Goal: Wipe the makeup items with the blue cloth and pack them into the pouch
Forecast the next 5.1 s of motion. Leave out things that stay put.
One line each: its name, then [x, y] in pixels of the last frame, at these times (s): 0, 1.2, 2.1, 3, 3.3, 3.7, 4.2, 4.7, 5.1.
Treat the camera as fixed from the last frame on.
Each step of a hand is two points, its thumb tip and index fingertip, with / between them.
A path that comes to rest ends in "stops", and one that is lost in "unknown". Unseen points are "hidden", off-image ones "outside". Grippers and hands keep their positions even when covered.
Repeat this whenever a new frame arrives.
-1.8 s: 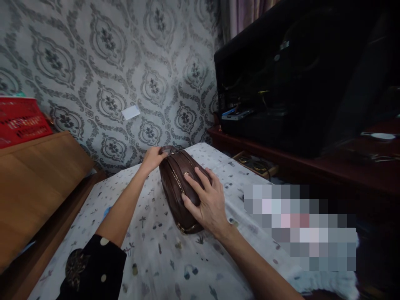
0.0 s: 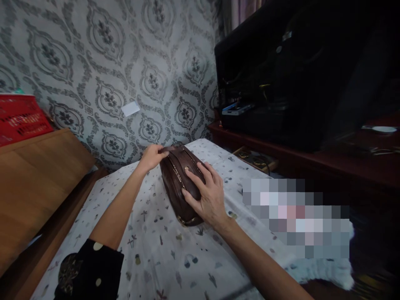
left hand: [169, 153]/[165, 155] [182, 148]/[180, 150] [165, 153]/[167, 157] [182, 151]/[184, 150] [181, 150]/[183, 150] [182, 150]/[184, 152] [183, 150]/[185, 151] [168, 156]/[168, 158] [166, 156]/[166, 163]

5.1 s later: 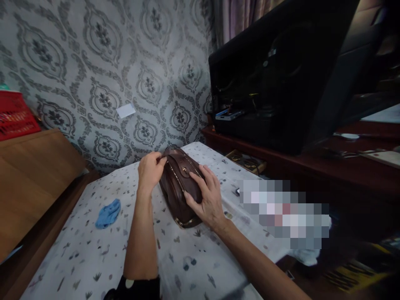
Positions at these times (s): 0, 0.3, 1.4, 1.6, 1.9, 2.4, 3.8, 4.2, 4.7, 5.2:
left hand: [164, 157]/[164, 165] [169, 160]/[170, 163] [180, 156]/[177, 153] [169, 158]/[166, 164] [168, 159]/[166, 166] [177, 172]/[171, 164] [188, 154]/[187, 160] [192, 156]/[190, 163] [196, 180]/[196, 164] [194, 182]/[195, 162]
right hand: [186, 191]/[188, 174] [187, 191]/[192, 173] [188, 190]/[193, 176] [186, 191]/[192, 176] [187, 190]/[192, 176] [187, 190]/[192, 175] [197, 184]/[200, 168] [197, 183]/[199, 167] [204, 180]/[206, 168] [206, 181]/[206, 166]

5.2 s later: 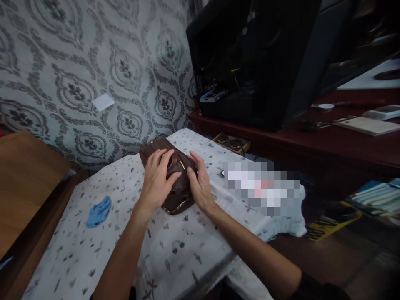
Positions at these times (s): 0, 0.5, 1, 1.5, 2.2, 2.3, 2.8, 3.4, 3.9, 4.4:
left hand: [176, 170]/[175, 150] [176, 170]/[175, 153] [172, 145]/[174, 147] [174, 146]/[175, 154] [150, 156]/[152, 162] [151, 158]/[153, 164] [160, 169]/[158, 165] [176, 165]/[177, 152] [175, 162]/[177, 152] [174, 148]/[173, 152]
right hand: [188, 168]/[188, 153] [187, 173]/[187, 156] [186, 174]/[179, 164] [187, 175]/[179, 164] [179, 181]/[179, 164] [179, 180]/[179, 163] [179, 182]/[180, 164] [181, 177]/[189, 156] [184, 180]/[186, 156] [184, 178]/[190, 155]

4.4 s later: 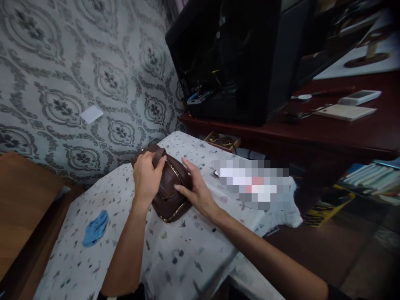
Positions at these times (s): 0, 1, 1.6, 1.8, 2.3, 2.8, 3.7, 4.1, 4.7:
left hand: [163, 156]/[163, 159] [165, 160]/[165, 163] [146, 169]/[145, 174] [143, 167]/[138, 179] [144, 169]/[142, 178] [148, 187]/[148, 174] [146, 180]/[147, 191] [163, 172]/[161, 159] [164, 162]/[165, 160]
right hand: [175, 185]/[179, 160] [175, 187]/[170, 171] [174, 192]/[155, 189] [175, 192]/[157, 190] [175, 190]/[158, 190] [167, 198]/[160, 193] [165, 198]/[158, 191] [176, 196]/[165, 190] [176, 191]/[184, 180]

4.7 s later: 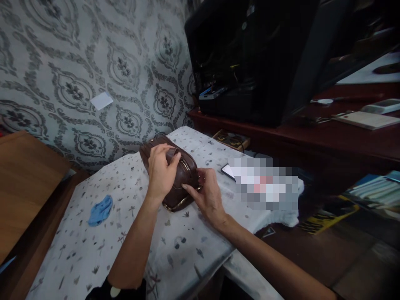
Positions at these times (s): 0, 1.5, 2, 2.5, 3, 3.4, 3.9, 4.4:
left hand: [176, 153]/[177, 151] [161, 176]/[162, 183] [182, 167]/[186, 165] [184, 168]/[187, 168] [162, 179]/[165, 179] [167, 186]/[170, 185] [175, 186]/[179, 171] [166, 184]/[176, 169]

